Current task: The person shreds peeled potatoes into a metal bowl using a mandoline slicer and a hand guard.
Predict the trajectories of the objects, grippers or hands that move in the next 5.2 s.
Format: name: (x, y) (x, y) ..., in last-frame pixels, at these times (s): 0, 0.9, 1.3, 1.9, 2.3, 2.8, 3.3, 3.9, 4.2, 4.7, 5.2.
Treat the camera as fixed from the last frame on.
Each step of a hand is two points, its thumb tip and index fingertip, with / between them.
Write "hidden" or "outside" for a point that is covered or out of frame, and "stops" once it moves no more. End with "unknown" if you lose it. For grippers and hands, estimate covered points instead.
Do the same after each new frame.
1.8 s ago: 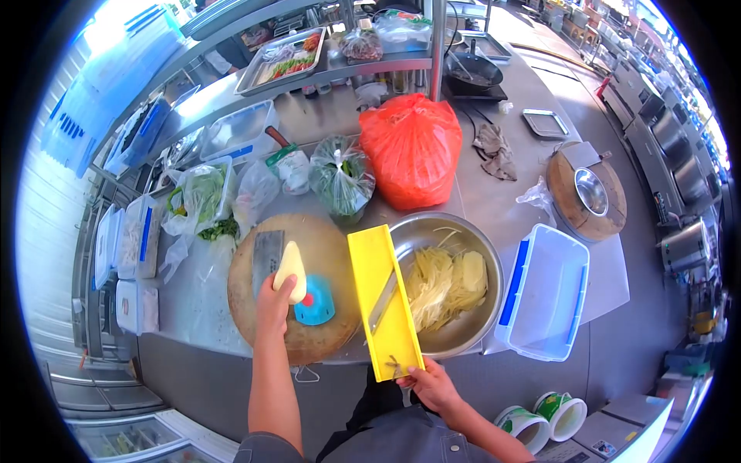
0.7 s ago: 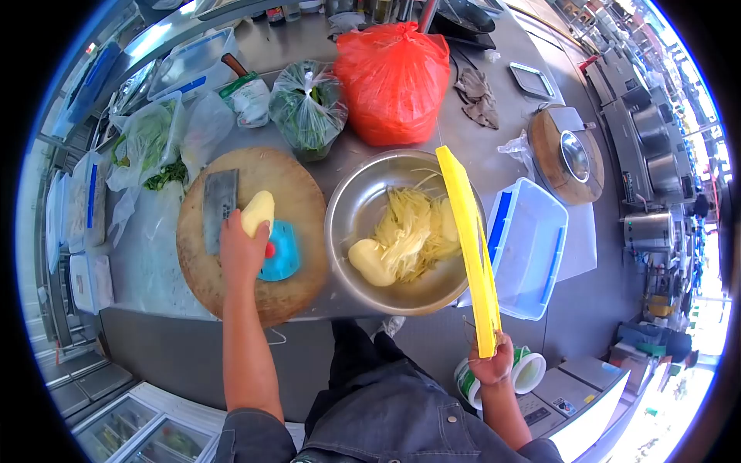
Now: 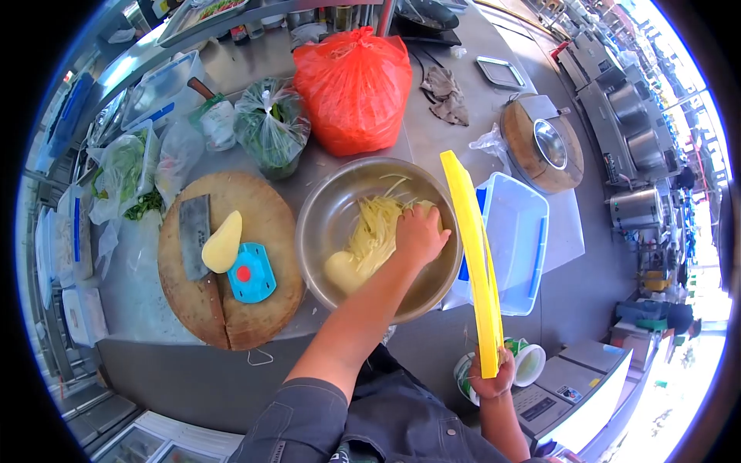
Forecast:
yellow mandoline slicer: (477, 259) (509, 251) (515, 250) (532, 257) (518, 267) (552, 278) (562, 278) (588, 287) (582, 286) (493, 314) (452, 302)
oval peeled potato: (344, 271) (344, 271) (344, 271) (344, 271) (344, 271) (344, 271) (360, 284) (362, 284) (356, 276) (290, 247) (212, 202)
pile of shredded potato: (382, 234) (400, 237) (399, 235) (409, 232) stops
left hand: (437, 230)/(432, 211) (380, 215)/(362, 188) (390, 244)/(384, 227) (355, 290)/(355, 258) (361, 269)/(353, 251) (353, 269)/(356, 268) (360, 280)/(366, 269) (356, 304)/(358, 271) (360, 277)/(364, 274) (275, 261)/(290, 230) (222, 221)/(197, 194)
right hand: (500, 345)/(490, 344) (500, 343)/(479, 333) (500, 342)/(478, 329) (499, 337)/(479, 333) (497, 343)/(475, 329) (500, 343)/(478, 335) (499, 349)/(477, 333) (499, 346)/(477, 334) (495, 346)/(474, 333) (478, 344)/(461, 329) (430, 347)/(419, 336)

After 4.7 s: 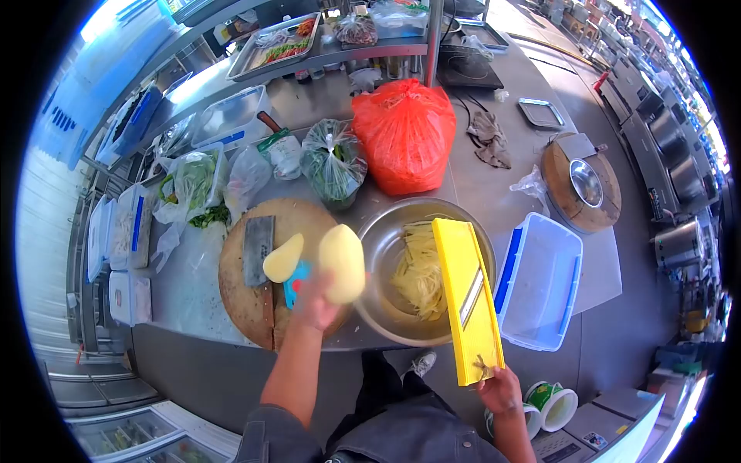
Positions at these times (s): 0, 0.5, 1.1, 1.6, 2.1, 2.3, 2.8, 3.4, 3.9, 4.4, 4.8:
yellow mandoline slicer: (469, 301) (444, 301) (388, 294) (395, 287) stops
tapered peeled potato: (282, 259) (282, 259) (282, 259) (286, 253) (290, 249) (285, 254) (389, 309) (428, 312) (387, 328) (376, 320) (379, 319)
oval peeled potato: (342, 264) (278, 222) (285, 220) (291, 225) stops
blue hand guard: (299, 285) (299, 285) (299, 285) (299, 285) (299, 285) (299, 285) (300, 282) (289, 291) (319, 308) (342, 333) (358, 327)
left hand: (329, 272)/(343, 251) (286, 238)/(265, 213) (279, 236)/(268, 214) (284, 267)/(275, 251) (296, 262)/(278, 248) (294, 267)/(275, 254) (318, 301)/(301, 279) (264, 280)/(281, 270) (288, 294)/(313, 280) (329, 344)/(321, 302) (351, 336)/(348, 307)
right hand: (497, 368)/(483, 353) (453, 366)/(444, 356) (416, 355)/(410, 350) (456, 350)/(457, 347) (418, 333)/(416, 329) (409, 331)/(407, 326) (396, 312)/(390, 297) (448, 313)/(427, 299) (410, 326)/(386, 304) (391, 319)/(370, 304) (387, 318)/(369, 306)

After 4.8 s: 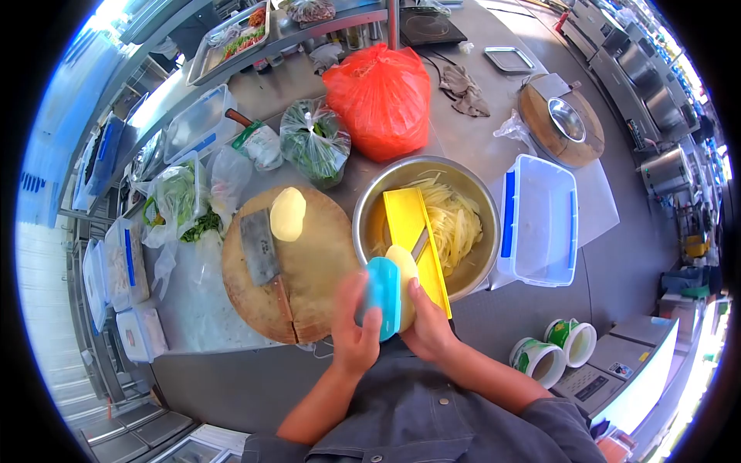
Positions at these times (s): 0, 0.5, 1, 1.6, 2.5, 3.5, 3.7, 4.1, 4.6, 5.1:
yellow mandoline slicer: (418, 250) (418, 250) (432, 256) (382, 258) (396, 252) (388, 258) (389, 257) (388, 258) (384, 253) (390, 252)
tapered peeled potato: (402, 285) (386, 287) (376, 279) (373, 282) (393, 248) (343, 247) (346, 249) (350, 247) (346, 252) (321, 233)
blue hand guard: (382, 297) (365, 289) (356, 281) (355, 284) (390, 249) (331, 253) (334, 255) (339, 254) (327, 247) (301, 255)
left hand: (381, 308)/(371, 279) (362, 277)/(370, 265) (354, 267)/(362, 257) (360, 279)/(353, 267) (400, 249)/(392, 232) (327, 239)/(328, 229) (330, 241)/(330, 231) (332, 242)/(333, 231) (310, 234)/(316, 222) (291, 244)/(293, 237)
right hand: (410, 281)/(388, 274) (461, 302)/(467, 292) (430, 317)/(428, 311) (404, 319)/(401, 316) (404, 321)/(404, 315) (396, 327)/(389, 322) (395, 334)/(389, 325) (400, 332)/(396, 327) (401, 329)/(402, 327) (407, 330)/(402, 324)

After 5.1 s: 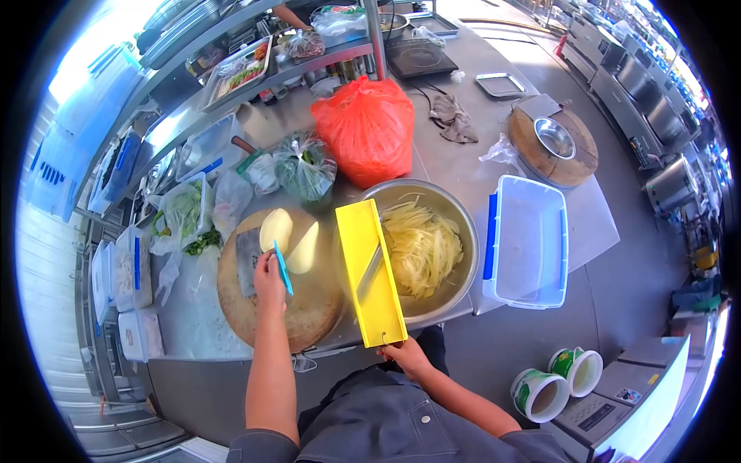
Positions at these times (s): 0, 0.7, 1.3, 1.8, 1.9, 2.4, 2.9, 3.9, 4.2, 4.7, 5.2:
tapered peeled potato: (303, 250) (303, 250) (303, 250) (302, 252) (303, 248) (305, 241) (303, 244) (350, 279) (365, 277) (365, 289) (356, 302)
blue hand guard: (282, 269) (282, 280) (267, 286) (251, 316) (250, 317) (248, 313) (245, 315) (275, 292) (301, 284) (333, 310) (334, 305)
left hand: (273, 256)/(276, 251) (274, 269)/(273, 262) (251, 276)/(254, 267) (234, 309)/(236, 300) (235, 310)/(238, 300) (229, 308)/(232, 299) (225, 308)/(232, 297) (271, 287)/(265, 273) (279, 277)/(285, 261) (337, 312)/(323, 284) (329, 294)/(335, 281)
right hand: (382, 348)/(377, 342) (394, 330)/(394, 331) (328, 309)/(335, 278) (289, 272)/(308, 239) (286, 264)/(304, 231) (287, 270)/(299, 238) (287, 268)/(305, 237) (355, 281)/(340, 275) (371, 274)/(356, 270) (373, 285)/(353, 282) (404, 323)/(415, 309)

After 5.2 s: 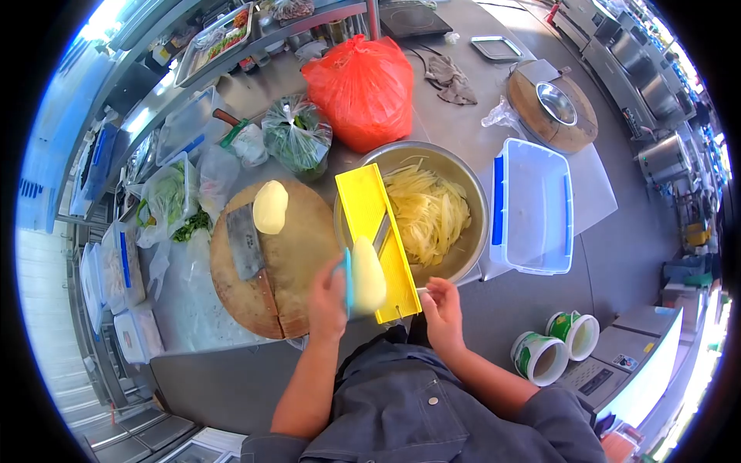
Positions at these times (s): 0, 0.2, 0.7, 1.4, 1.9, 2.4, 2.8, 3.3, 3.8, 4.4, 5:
yellow mandoline slicer: (379, 241) (377, 240) (371, 246) (361, 255) (359, 246) (358, 244) (363, 244) (362, 245) (362, 244) (363, 243) (365, 238)
tapered peeled potato: (367, 277) (372, 268) (375, 242) (368, 299) (368, 299) (363, 287) (331, 280) (355, 308) (346, 297) (356, 297) (365, 280)
blue hand guard: (346, 284) (357, 275) (376, 251) (358, 223) (301, 264) stops
left hand: (340, 271)/(344, 257) (356, 268)/(348, 254) (383, 252)/(376, 238) (363, 221)/(356, 207) (303, 263)/(293, 250) (377, 304)/(354, 275) (321, 282)/(329, 267) (361, 317)/(348, 299) (338, 299)/(333, 288) (360, 310)/(344, 285) (377, 292)/(367, 262)
right hand: (422, 296)/(431, 281) (412, 314)/(419, 309) (392, 313)/(391, 307) (388, 325)/(386, 319) (386, 313)/(383, 310) (381, 313)/(378, 308) (386, 309)/(384, 307) (391, 305)/(384, 304) stops

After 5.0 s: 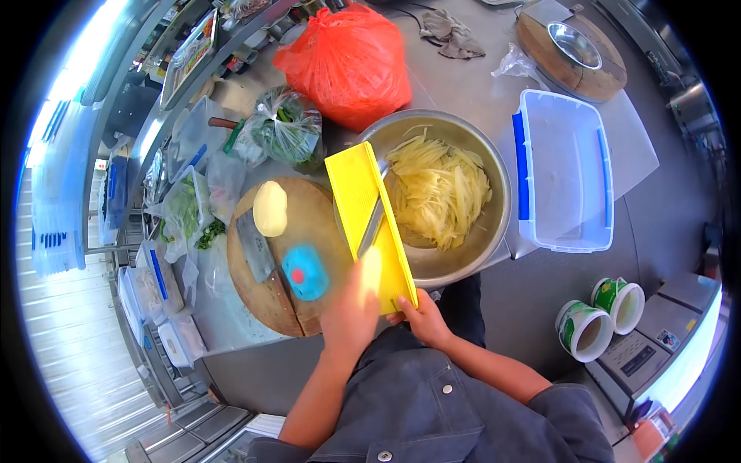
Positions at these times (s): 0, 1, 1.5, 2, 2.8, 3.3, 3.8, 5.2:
tapered peeled potato: (368, 278) (353, 212) (357, 244) (366, 276) (331, 271) (418, 285) (421, 270) (365, 273)
blue hand guard: (304, 272) (304, 272) (304, 272) (304, 272) (304, 272) (298, 270) (302, 289) (360, 294)
left hand: (376, 295)/(364, 262) (361, 228)/(343, 198) (364, 263)/(347, 228) (376, 292)/(360, 253) (319, 288)/(319, 266) (310, 277)/(288, 263) (273, 285)/(290, 266) (358, 292)/(347, 270)
right hand: (399, 297)/(396, 295) (397, 299)/(394, 295) (401, 298)/(397, 296) (400, 301)/(397, 298) (422, 318)/(432, 299) (418, 274)/(402, 270) (421, 264)/(408, 251) (404, 308)/(410, 302)

